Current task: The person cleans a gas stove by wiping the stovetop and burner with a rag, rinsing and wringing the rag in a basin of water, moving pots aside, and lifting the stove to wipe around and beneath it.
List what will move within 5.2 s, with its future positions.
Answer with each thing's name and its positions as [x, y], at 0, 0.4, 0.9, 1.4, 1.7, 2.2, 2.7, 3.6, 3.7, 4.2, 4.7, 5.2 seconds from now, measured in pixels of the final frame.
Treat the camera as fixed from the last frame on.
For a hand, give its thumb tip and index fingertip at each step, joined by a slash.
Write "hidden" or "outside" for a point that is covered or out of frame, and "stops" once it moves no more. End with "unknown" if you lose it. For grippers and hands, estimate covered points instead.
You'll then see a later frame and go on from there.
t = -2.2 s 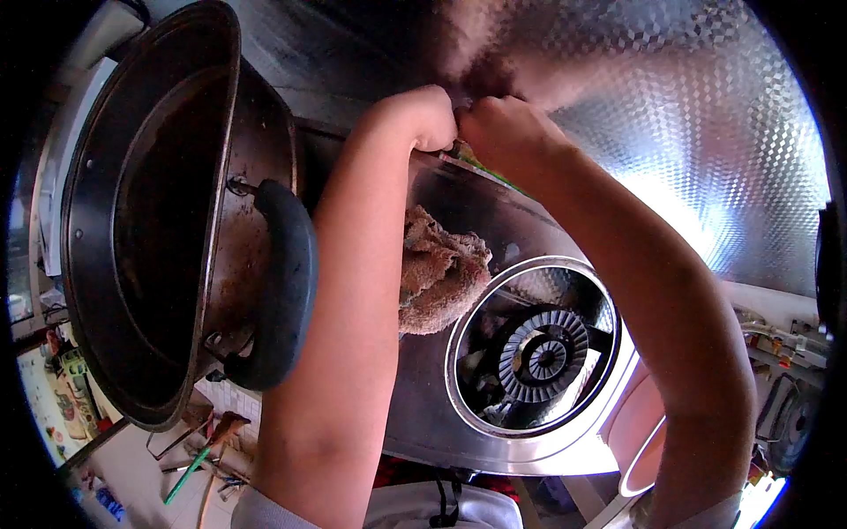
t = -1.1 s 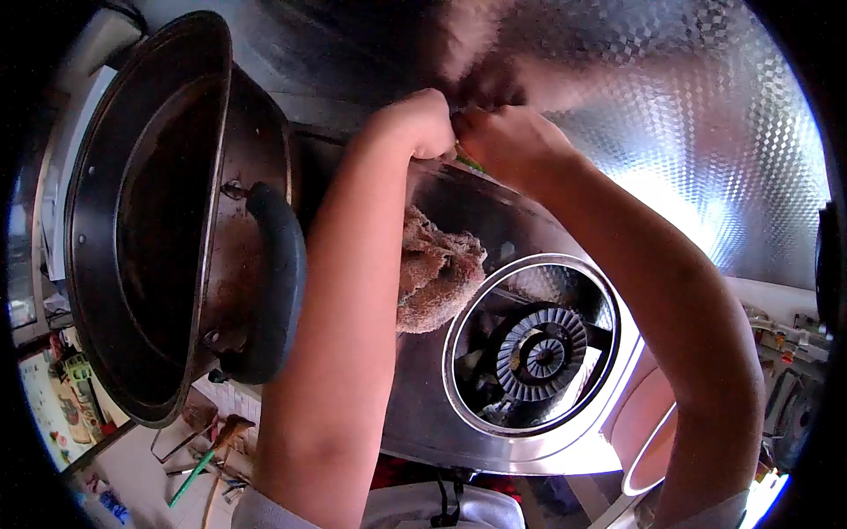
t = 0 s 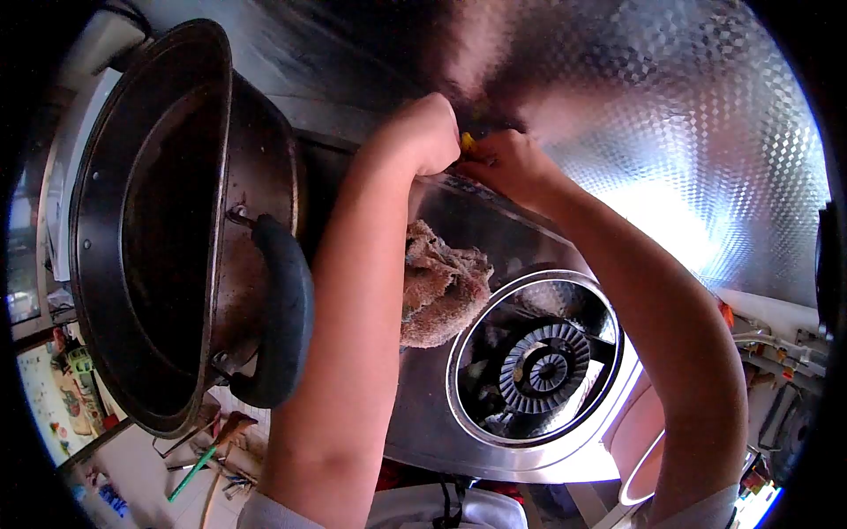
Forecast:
yellow-green gas hose: [486, 178] [482, 176] [518, 199] [513, 198] [510, 197] [490, 185] hidden hidden hidden hidden [545, 211] [554, 210]
left hand: [442, 149]/[448, 145] [443, 147]/[442, 140] [445, 152]/[444, 141] [442, 151]/[443, 142] [448, 152]/[445, 142] [453, 151]/[449, 143] [450, 151]/[450, 146] [439, 152]/[443, 143] [438, 151]/[443, 140] [439, 147]/[443, 139] [458, 147]/[460, 152] [466, 167]/[464, 162]
right hand: [455, 170]/[465, 162] [482, 155]/[477, 150] [497, 162]/[494, 159] [487, 134]/[496, 137] [488, 160]/[481, 141] [488, 156]/[473, 142] [488, 155]/[477, 144] [482, 138]/[485, 143] [484, 133]/[485, 142] [487, 132]/[484, 141] [562, 209]/[569, 212] [565, 220]/[563, 209]

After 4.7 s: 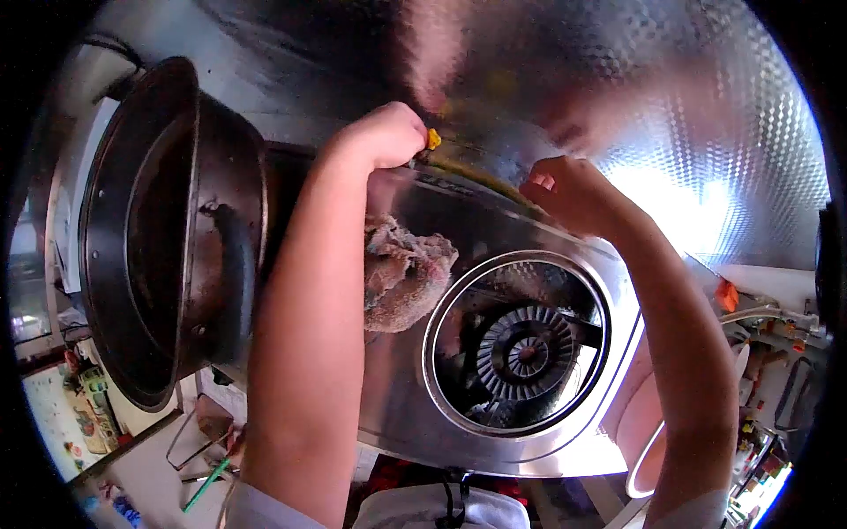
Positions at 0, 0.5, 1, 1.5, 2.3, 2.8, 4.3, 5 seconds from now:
yellow-green gas hose: [503, 189] [512, 187] [521, 201] [516, 200] [508, 198] [508, 198] [508, 198] [505, 188]
left hand: [416, 143]/[421, 148] [426, 161]/[426, 157] [391, 155]/[396, 155] [390, 157]/[396, 156] [394, 157]/[390, 154] [388, 157]/[388, 157] [403, 142]/[383, 145] [416, 152]/[408, 145]
right hand: [523, 187]/[534, 190] [530, 197]/[528, 188] [452, 178]/[453, 174] [426, 154]/[428, 161] [432, 147]/[429, 154] [450, 155]/[442, 149] [414, 140]/[417, 127] [590, 216]/[582, 196]

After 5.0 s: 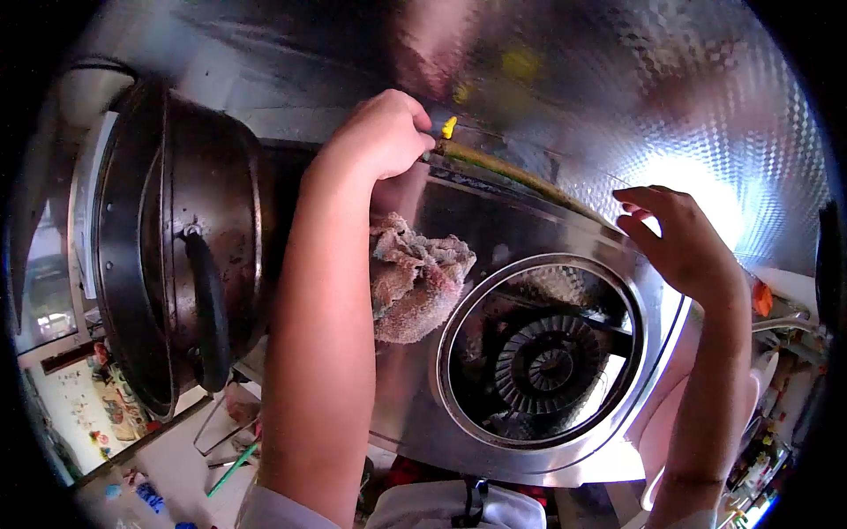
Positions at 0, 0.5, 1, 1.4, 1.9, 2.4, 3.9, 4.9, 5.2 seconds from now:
yellow-green gas hose: [529, 181] [537, 182] [521, 178] [519, 166] [517, 171] [518, 169] [555, 189] stops
left hand: [429, 139]/[420, 130] [435, 140]/[432, 138] [406, 146]/[403, 146] [409, 148]/[404, 149] [408, 146]/[402, 145] [406, 146]/[400, 145] [392, 138]/[416, 128] [447, 173]/[445, 146] [421, 207]/[443, 162]
right hand: [627, 218]/[619, 193] [633, 215]/[625, 197] [562, 206]/[563, 196] [570, 192]/[562, 188] [566, 192]/[558, 187] [562, 192]/[553, 185] [662, 252]/[659, 238] [689, 283]/[687, 258] [702, 300]/[703, 261]

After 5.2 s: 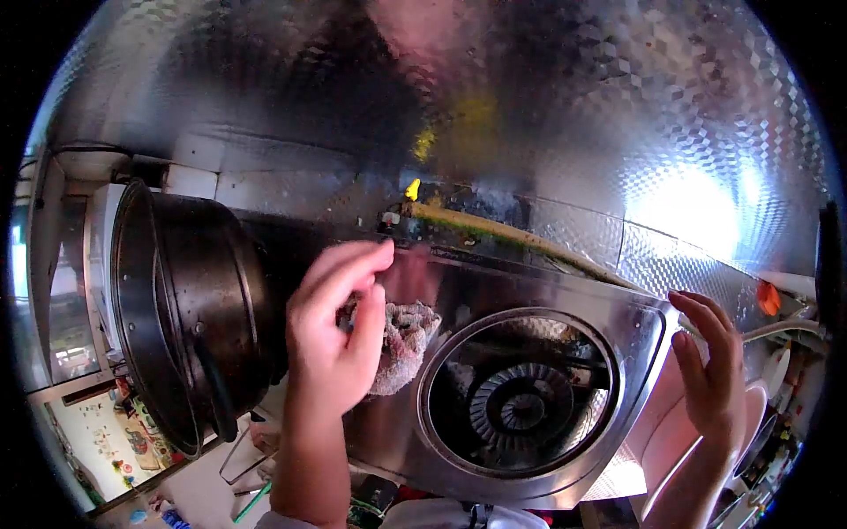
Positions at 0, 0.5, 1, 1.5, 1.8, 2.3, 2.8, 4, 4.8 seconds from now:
pinkish-grey rag: [397, 344] [391, 326] [390, 339] [430, 274] [412, 301] [512, 305] [391, 251] [509, 262] [328, 224]
left hand: [374, 289]/[386, 249] [399, 376]/[394, 345] [378, 379]/[366, 365] [342, 434]/[329, 408] [366, 453]/[360, 428] [355, 440]/[345, 409] [359, 442]/[345, 406] stops
right hand: [675, 339]/[677, 298] [630, 395]/[637, 364] [506, 478]/[509, 455] [409, 356]/[405, 314] [391, 381]/[389, 357] [490, 360]/[476, 327] [381, 309]/[363, 263] [501, 314]/[481, 268] [322, 276]/[309, 233]

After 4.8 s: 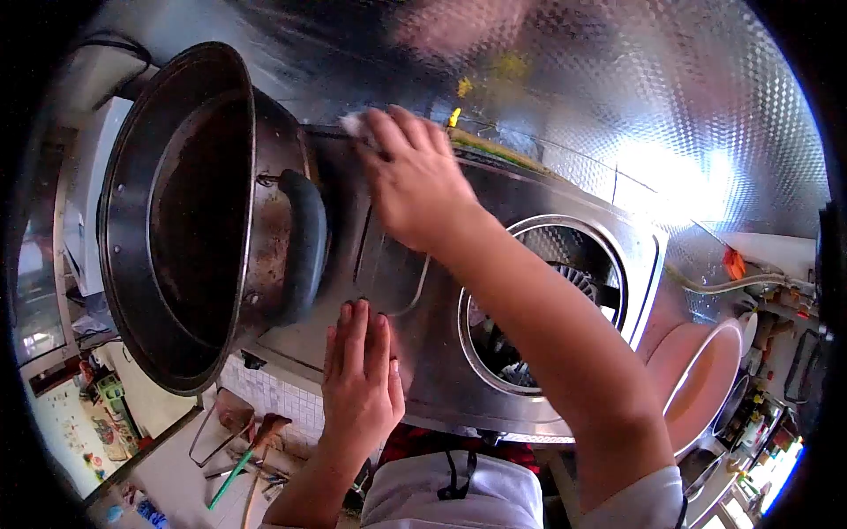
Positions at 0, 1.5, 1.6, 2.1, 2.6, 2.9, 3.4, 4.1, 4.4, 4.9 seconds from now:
pinkish-grey rag: [377, 132] [329, 124] [378, 128] [406, 133] [437, 143] [369, 131] [535, 180] [382, 272] [411, 210] [457, 186]
left hand: [393, 366]/[382, 318] [391, 367]/[384, 316] [391, 366]/[383, 315] [390, 364]/[383, 314] [390, 365]/[384, 317] [389, 367]/[382, 315] [388, 366]/[382, 317] [341, 384]/[339, 367] [323, 407]/[323, 390] [327, 413]/[321, 396]
right hand: [375, 173]/[364, 134] [355, 161]/[336, 144] [400, 169]/[379, 148] [428, 179]/[404, 148] [444, 199]/[422, 159] [337, 185]/[340, 172] [515, 236]/[502, 193] [374, 349]/[353, 324] [364, 280]/[349, 245] [412, 242]/[397, 199]

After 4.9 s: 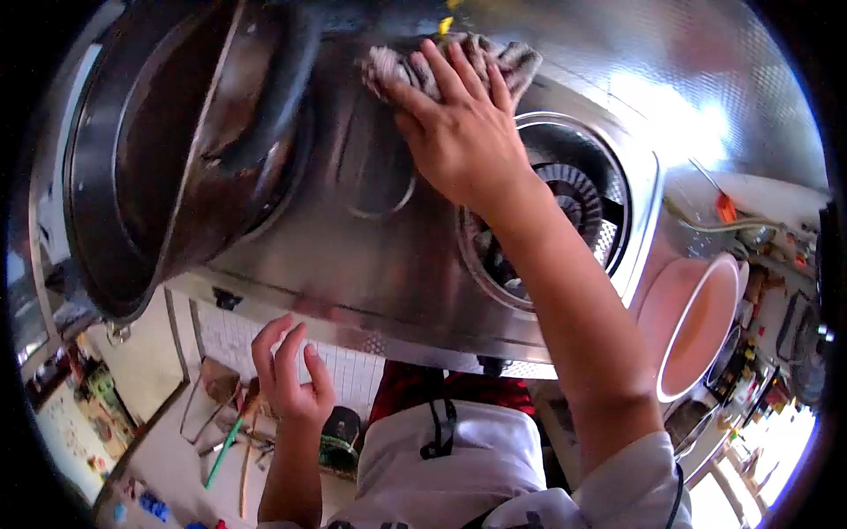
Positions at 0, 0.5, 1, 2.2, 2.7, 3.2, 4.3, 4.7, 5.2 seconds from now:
pinkish-grey rag: [453, 71] [632, 128] [543, 85] [611, 300] [611, 333] [614, 348] [472, 284] [468, 121] [449, 161]
left hand: [307, 348]/[300, 325] [374, 306]/[375, 276] [465, 266]/[472, 231] [400, 337]/[395, 296] [598, 419]/[617, 395] [602, 375]/[624, 348] [352, 307]/[365, 275] [349, 314]/[365, 273] [351, 317]/[363, 269]
right hand: [403, 130]/[386, 88] [622, 157]/[613, 134] [516, 110]/[503, 82] [580, 334]/[595, 307] [582, 355]/[601, 333] [595, 376]/[613, 356] [414, 304]/[457, 250] [480, 126]/[535, 104] [440, 199]/[469, 194]

